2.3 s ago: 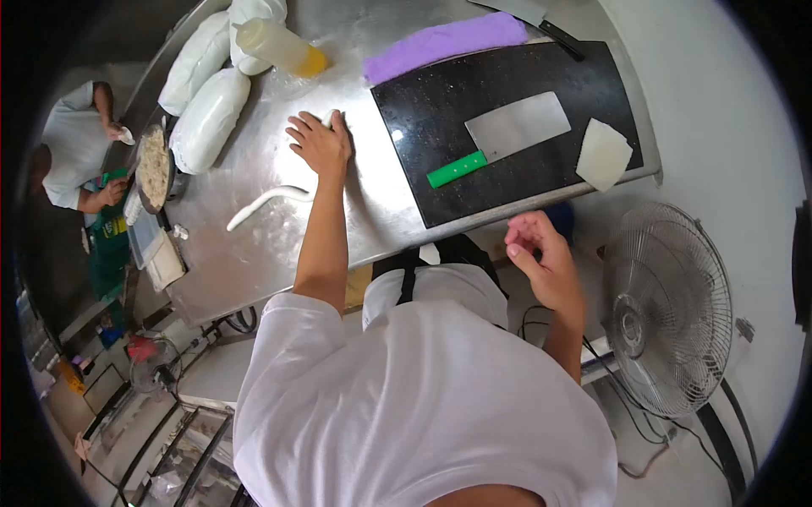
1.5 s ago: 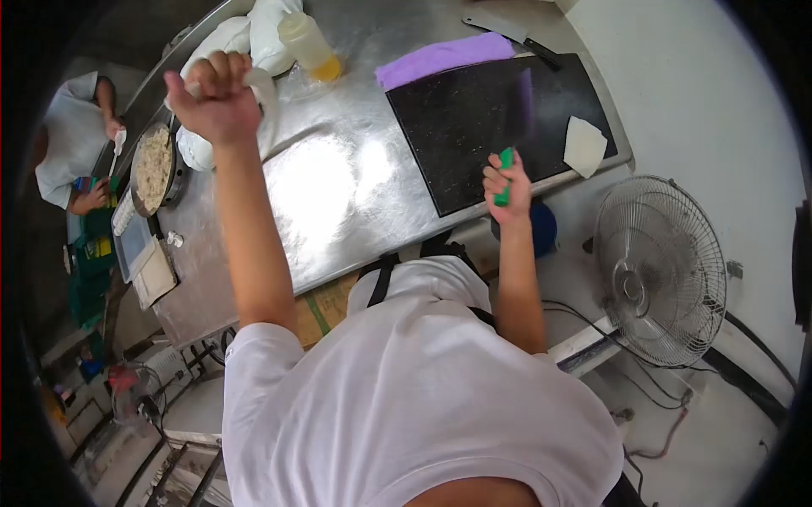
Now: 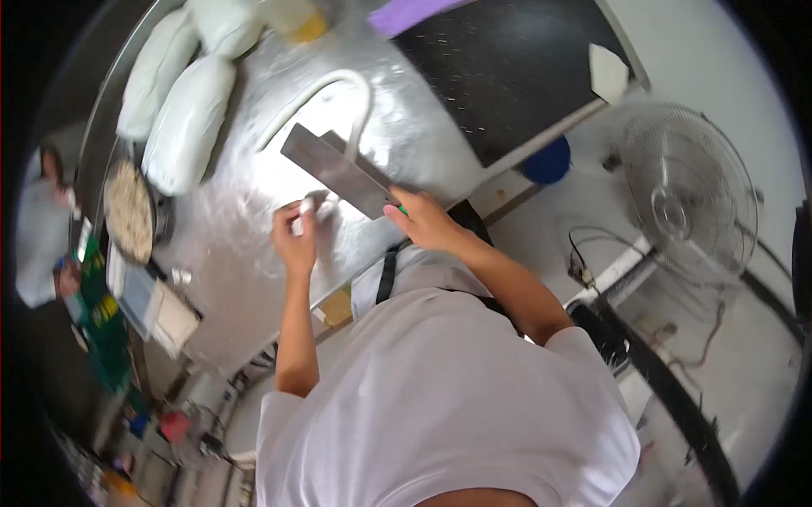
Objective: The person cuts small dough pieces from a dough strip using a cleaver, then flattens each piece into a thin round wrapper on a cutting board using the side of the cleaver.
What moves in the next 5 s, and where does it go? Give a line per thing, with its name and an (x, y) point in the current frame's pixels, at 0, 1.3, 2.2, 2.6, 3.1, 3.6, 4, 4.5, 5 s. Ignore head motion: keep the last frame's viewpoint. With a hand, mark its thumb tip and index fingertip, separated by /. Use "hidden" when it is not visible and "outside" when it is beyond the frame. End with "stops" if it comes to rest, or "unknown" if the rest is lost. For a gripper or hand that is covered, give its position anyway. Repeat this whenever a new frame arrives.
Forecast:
green-handled cleaver: (343, 175) (610, 96) (622, 144) (562, 144) (555, 115) (562, 111) stops
small white dough piece: (306, 207) hidden (524, 118) stops
left hand: (307, 211)/(301, 206) (560, 117)/(542, 67) (571, 54)/(555, 45) (551, 51)/(529, 30) (551, 120)/(569, 76) (559, 118)/(585, 81) (552, 134)/(585, 100) (562, 134)/(588, 97) (559, 138)/(583, 99)
right hand: (390, 208)/(398, 205) (604, 115)/(594, 129) (619, 159)/(607, 182) (551, 175)/(548, 180) (533, 146)/(553, 133) (536, 137)/(556, 129) (529, 148)/(549, 139) (537, 151)/(556, 142) (541, 153)/(559, 143)

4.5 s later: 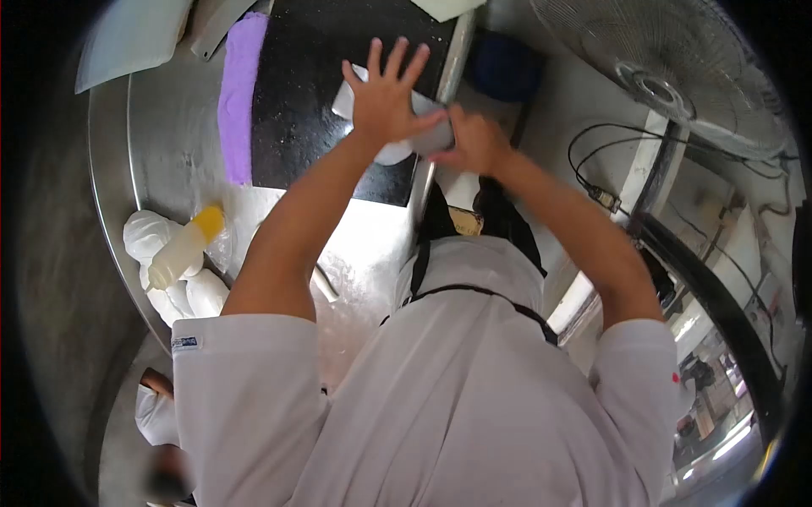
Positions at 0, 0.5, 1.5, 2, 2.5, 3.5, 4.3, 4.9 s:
green-handled cleaver: (409, 117) (413, 114) (410, 82) (410, 85) (408, 129) (420, 90) (482, 148) (426, 192)
small white dough piece: (393, 151) (393, 151) (393, 151) (393, 151) (393, 151) (393, 151) (385, 144) (332, 101)
left hand: (444, 113)/(428, 49) (447, 116)/(431, 52) (443, 69)/(395, 10) (436, 75)/(401, 12) (430, 130)/(426, 63) (434, 100)/(460, 32) (390, 118)/(399, 115) (318, 104)/(310, 90)
right hand: (431, 158)/(451, 120) (437, 156)/(453, 118) (442, 111)/(445, 66) (445, 115)/(445, 70) (436, 166)/(442, 123) (424, 129)/(440, 85) (491, 186)/(500, 168) (454, 222)/(459, 202)

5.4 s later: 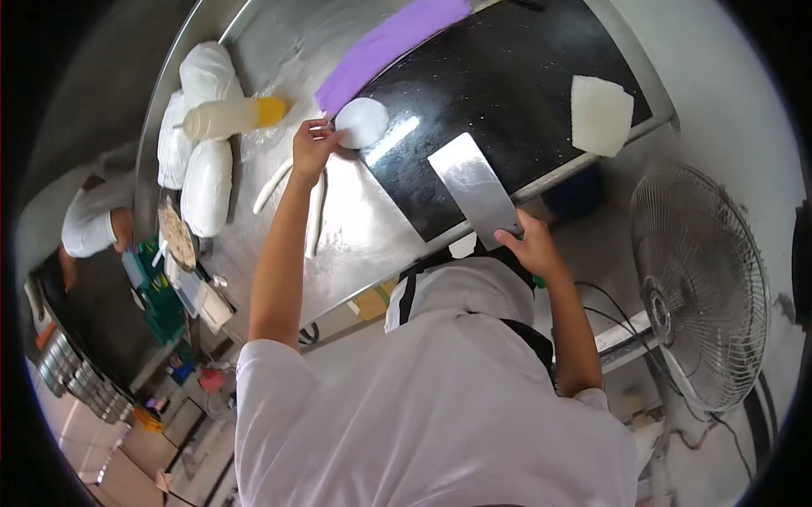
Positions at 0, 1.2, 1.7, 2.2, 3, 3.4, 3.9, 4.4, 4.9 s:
green-handled cleaver: (480, 196) (325, 254) (538, 263) (638, 155) (611, 172) (531, 281) (462, 205) stops
small white dough piece: hidden (278, 263) (444, 207) hidden hidden hidden hidden hidden hidden
left hand: (342, 132)/(326, 124) (291, 255)/(289, 252) (450, 194)/(455, 168) (503, 201)/(508, 147) (500, 217)/(502, 176) (501, 204)/(499, 158) (486, 208)/(500, 156) (484, 212)/(513, 168) (478, 214)/(522, 180)
right hand: (497, 234)/(502, 216) (351, 281)/(357, 271) (507, 295)/(520, 290) (621, 179)/(608, 177) (600, 190)/(585, 202) (513, 303)/(509, 313) (464, 246)/(494, 224) (455, 246)/(488, 222) (443, 239)/(482, 214)

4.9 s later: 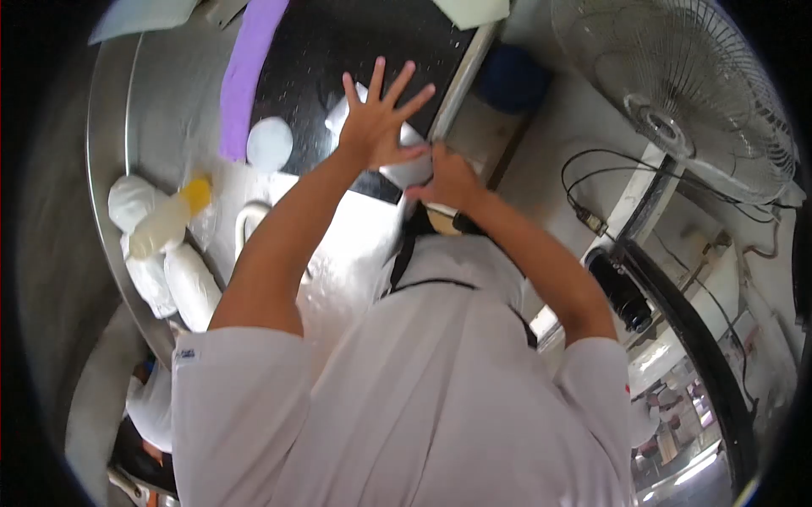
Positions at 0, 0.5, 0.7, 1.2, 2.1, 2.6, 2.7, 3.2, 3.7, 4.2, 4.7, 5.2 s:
green-handled cleaver: (396, 146) (404, 151) (409, 107) (404, 109) (413, 111) (424, 113) (429, 97) (415, 92) (489, 114) (476, 185) (394, 208) (424, 151)
small white dough piece: hidden hidden (392, 148) (392, 148) (392, 148) (392, 148) (392, 148) (392, 148) (392, 148) (380, 147) (366, 159) (282, 119)
left hand: (422, 148)/(435, 89) (435, 160)/(459, 104) (442, 106)/(446, 48) (425, 103)/(412, 41) (444, 111)/(431, 37) (448, 117)/(442, 40) (455, 100)/(444, 26) (434, 94)/(448, 25) (424, 66)/(448, 24) (400, 119)/(408, 114) (359, 139)/(370, 127) (275, 127)/(263, 117)
right hand: (407, 193)/(428, 147) (416, 199)/(442, 165) (430, 156)/(450, 113) (432, 147)/(445, 101) (441, 150)/(453, 104) (445, 150)/(456, 103) (449, 131)/(458, 91) (419, 130)/(447, 86) (451, 68)/(467, 52) (478, 218)/(492, 198) (419, 241)/(430, 214) (453, 182)/(453, 160)

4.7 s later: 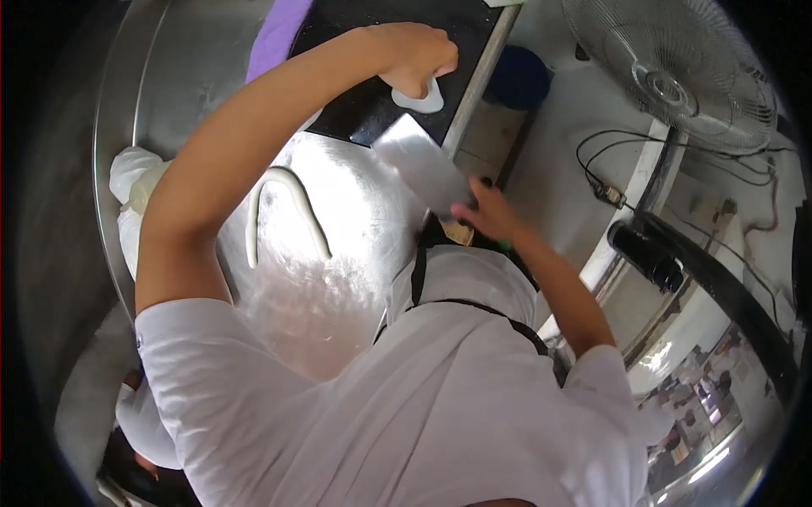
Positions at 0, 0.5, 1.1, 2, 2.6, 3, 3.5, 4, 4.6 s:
green-handled cleaver: (428, 171) (460, 111) (433, 111) (333, 248) (534, 131) (541, 52) outside outside (465, 120)
small white dough piece: (419, 95) (317, 76) (300, 98) stops
small white dough piece: hidden hidden hidden (307, 270) (424, 114) (430, 105) stops
left hand: (408, 82)/(420, 71) (308, 84)/(295, 76) (261, 192)/(250, 186) (317, 260)/(310, 259) (423, 114)/(426, 96) (456, 88)/(446, 56) (482, 99)/(453, 59) (476, 88)/(460, 53) (425, 41)/(379, 22)
right hand: (455, 204)/(464, 179) (490, 140)/(488, 121) (477, 132)/(472, 111) (376, 246)/(374, 238) (527, 180)/(541, 168) (554, 87)/(554, 85) outside/(524, 4) (520, 15)/(531, 39) (483, 146)/(497, 156)

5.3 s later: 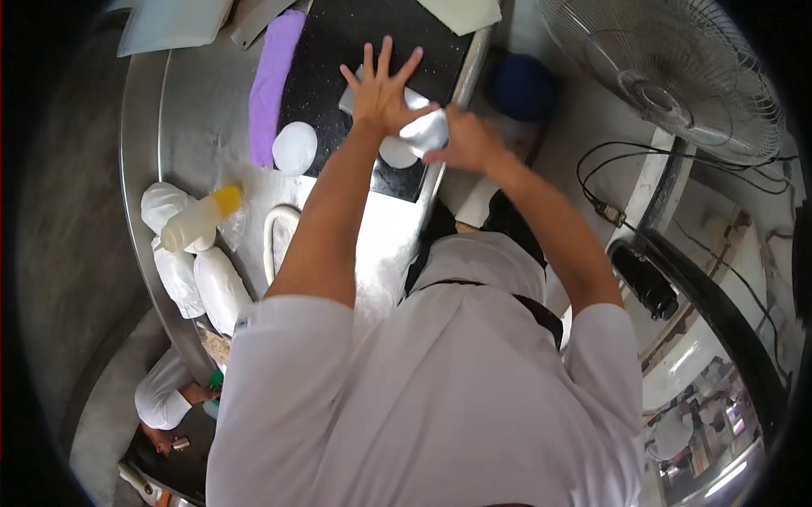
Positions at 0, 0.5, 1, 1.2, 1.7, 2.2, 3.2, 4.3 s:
green-handled cleaver: (411, 119) (407, 128) (409, 158) (421, 127) (426, 114) (415, 102) (429, 119) (447, 62)
left hand: (435, 114)/(424, 58) (437, 127)/(432, 62) (440, 154)/(443, 87) (450, 134)/(444, 68) (453, 117)/(438, 55) (444, 96)/(420, 37) (458, 117)/(442, 52) (435, 87)/(426, 20)
right hand: (428, 167)/(449, 128) (424, 173)/(446, 131) (425, 190)/(452, 150) (441, 173)/(462, 132) (450, 156)/(471, 118) (443, 140)/(456, 95) (456, 157)/(465, 112) (457, 62)/(462, 49)

